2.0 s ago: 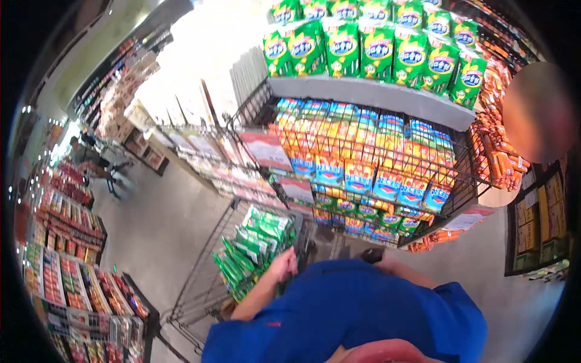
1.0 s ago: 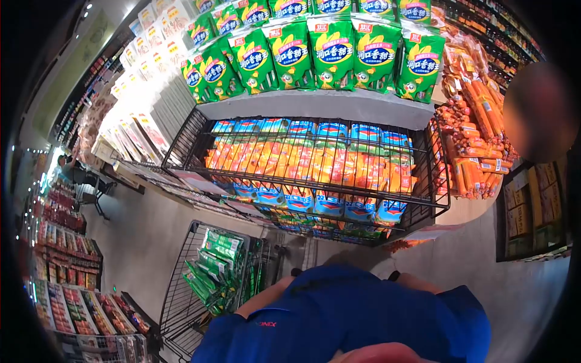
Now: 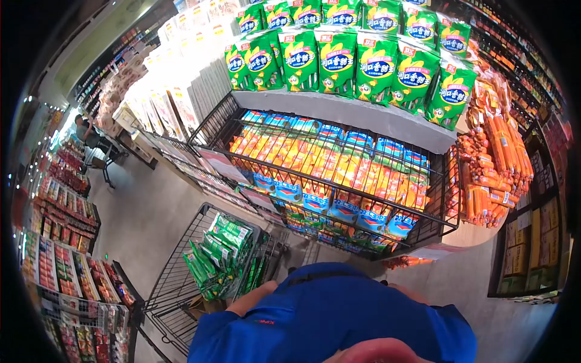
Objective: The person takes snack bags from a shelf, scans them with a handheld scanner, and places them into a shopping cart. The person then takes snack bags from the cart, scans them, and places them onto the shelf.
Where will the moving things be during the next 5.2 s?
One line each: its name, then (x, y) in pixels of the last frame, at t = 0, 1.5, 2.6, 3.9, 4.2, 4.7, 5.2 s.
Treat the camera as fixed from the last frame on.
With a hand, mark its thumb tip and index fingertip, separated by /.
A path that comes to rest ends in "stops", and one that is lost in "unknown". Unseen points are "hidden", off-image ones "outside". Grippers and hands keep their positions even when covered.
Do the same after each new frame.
black handheld barcode scanner: (383, 282) hidden hidden (372, 232) (379, 232) (364, 218) (357, 161)
green snack bag: (231, 231) (231, 231) (232, 230) (311, 175) (321, 172) (304, 159) (290, 117)
left hand: (285, 292)/(280, 291) (233, 247)/(236, 249) (235, 233)/(230, 237) (312, 194)/(312, 172) (326, 194)/(323, 171) (306, 178)/(310, 158) (270, 134)/(301, 118)
right hand: (378, 287)/(382, 285) (362, 265)/(366, 263) (361, 263)/(364, 259) (372, 259)/(366, 227) (379, 256)/(373, 227) (365, 245)/(355, 213) (349, 183)/(351, 156)

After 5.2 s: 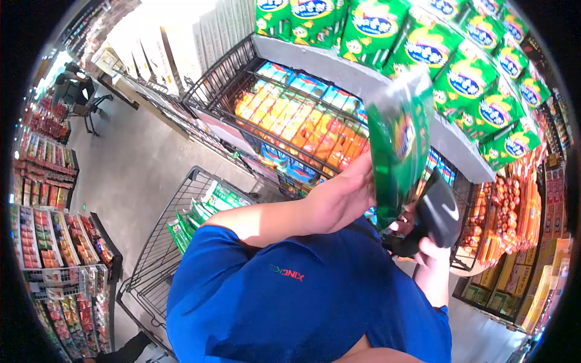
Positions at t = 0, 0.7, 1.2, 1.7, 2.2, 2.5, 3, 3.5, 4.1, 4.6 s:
black handheld barcode scanner: (436, 212) (416, 169) (428, 180) (429, 186) stops
green snack bag: (399, 145) (268, 60) (264, 38) (260, 40) (258, 44) (257, 45) (256, 44) (259, 40) (256, 39) (265, 41)
left hand: (367, 168)/(398, 138) (274, 81)/(285, 52) (260, 32)/(259, 25) (248, 24)/(256, 20) (245, 21)/(256, 17) (246, 22)/(255, 19) (239, 22)/(246, 18) (242, 15)/(250, 14) (244, 17)/(252, 15) (255, 18)/(257, 19)
right hand: (424, 241)/(424, 194) (415, 209)/(380, 171) (427, 207)/(403, 179) (422, 217)/(401, 183) (417, 223)/(400, 187) (420, 220)/(401, 186) (419, 217)/(401, 183) stops

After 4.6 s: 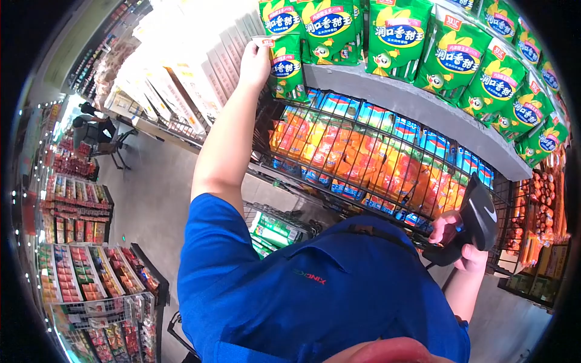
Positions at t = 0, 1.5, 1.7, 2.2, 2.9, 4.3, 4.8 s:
black handheld barcode scanner: (476, 217) (476, 219) (475, 217) (475, 217) (464, 230) (461, 217) (464, 209)
left hand: (268, 44)/(269, 43) (297, 69)/(277, 78) (290, 69)/(273, 79) (279, 58)/(269, 73) (370, 263)/(358, 268) (285, 243)/(281, 242) (271, 263)/(258, 256)
right hand: (465, 252)/(451, 214) (463, 254)/(449, 215) (465, 250)/(449, 214) (465, 249)/(448, 213) (448, 266)/(439, 222) (454, 237)/(446, 205) (463, 228)/(451, 205)

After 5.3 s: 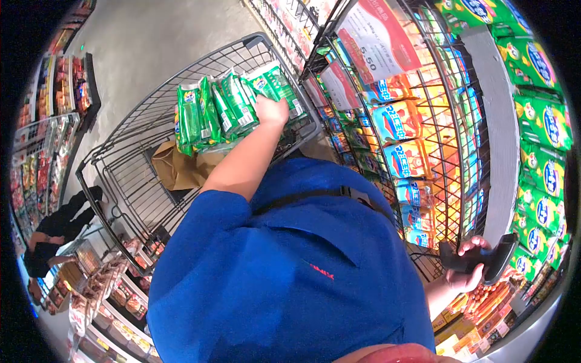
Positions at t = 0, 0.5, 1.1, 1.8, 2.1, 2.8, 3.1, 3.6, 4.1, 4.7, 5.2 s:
black handheld barcode scanner: (494, 260) (492, 262) (490, 263) (441, 285) (437, 294) (470, 307) (491, 298) (495, 295) (504, 280) (490, 282) (491, 283)
green snack bag: (274, 89) (278, 92) (260, 101) (453, 197) (469, 239) (439, 303) (464, 285) (497, 255) hidden (466, 11) (469, 12)
left hand: (285, 99)/(267, 100) (283, 98)/(264, 100) (268, 101)/(253, 99) (454, 243)/(466, 182) (465, 272)/(484, 233) (451, 300)/(440, 316) (466, 298)/(464, 271) (477, 268)/(506, 238) unknown
right hand: (481, 268)/(484, 240) (478, 270)/(480, 241) (475, 272)/(479, 241) (418, 306)/(439, 275) (412, 306)/(439, 290) (456, 324)/(467, 289) (469, 314)/(503, 277) (484, 284)/(513, 270) (491, 296)/(508, 245) (472, 297)/(486, 251) (475, 298)/(487, 255)

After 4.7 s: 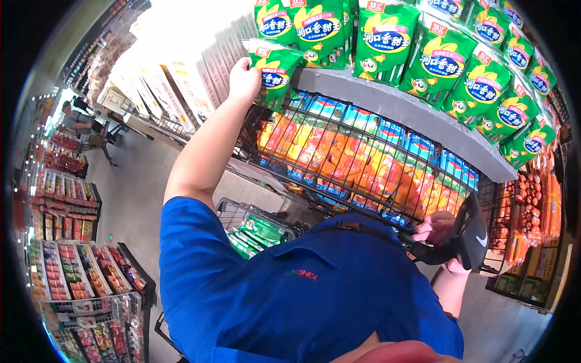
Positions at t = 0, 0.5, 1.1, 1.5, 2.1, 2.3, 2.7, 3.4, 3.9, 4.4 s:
green snack bag: (273, 77) (271, 77) (273, 78) (261, 83) (260, 80) (260, 80) (264, 79) (258, 77) (264, 75) (274, 101)
left hand: (256, 71)/(260, 64) (253, 76)/(241, 59) (273, 57)/(288, 43) (261, 66)/(266, 53) (257, 60)/(258, 51) (252, 55)/(251, 46) (258, 60)/(258, 51) (272, 83)/(254, 91) (273, 82)/(257, 80) (280, 116)/(275, 107)

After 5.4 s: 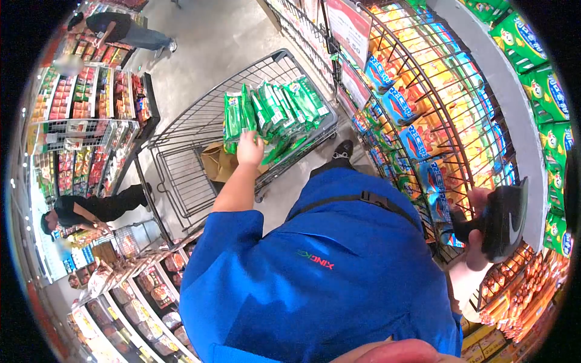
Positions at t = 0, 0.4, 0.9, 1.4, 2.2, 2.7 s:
black handheld barcode scanner: (499, 222) (500, 220) (503, 217) (475, 215) (460, 242) (471, 254)
green snack bag: (235, 116) (235, 113) (234, 99) (404, 41) (460, 120) (427, 149)
left hand: (259, 139)/(255, 133) (257, 119)/(243, 117) (240, 112)/(243, 106) (399, 90)/(405, 54) (442, 162)/(455, 126) (388, 114)/(437, 146)
right hand: (474, 234)/(495, 191) (469, 233)/(487, 196) (477, 228)/(483, 192) (452, 252)/(482, 186) (437, 272)/(459, 228) (439, 280)/(473, 230)

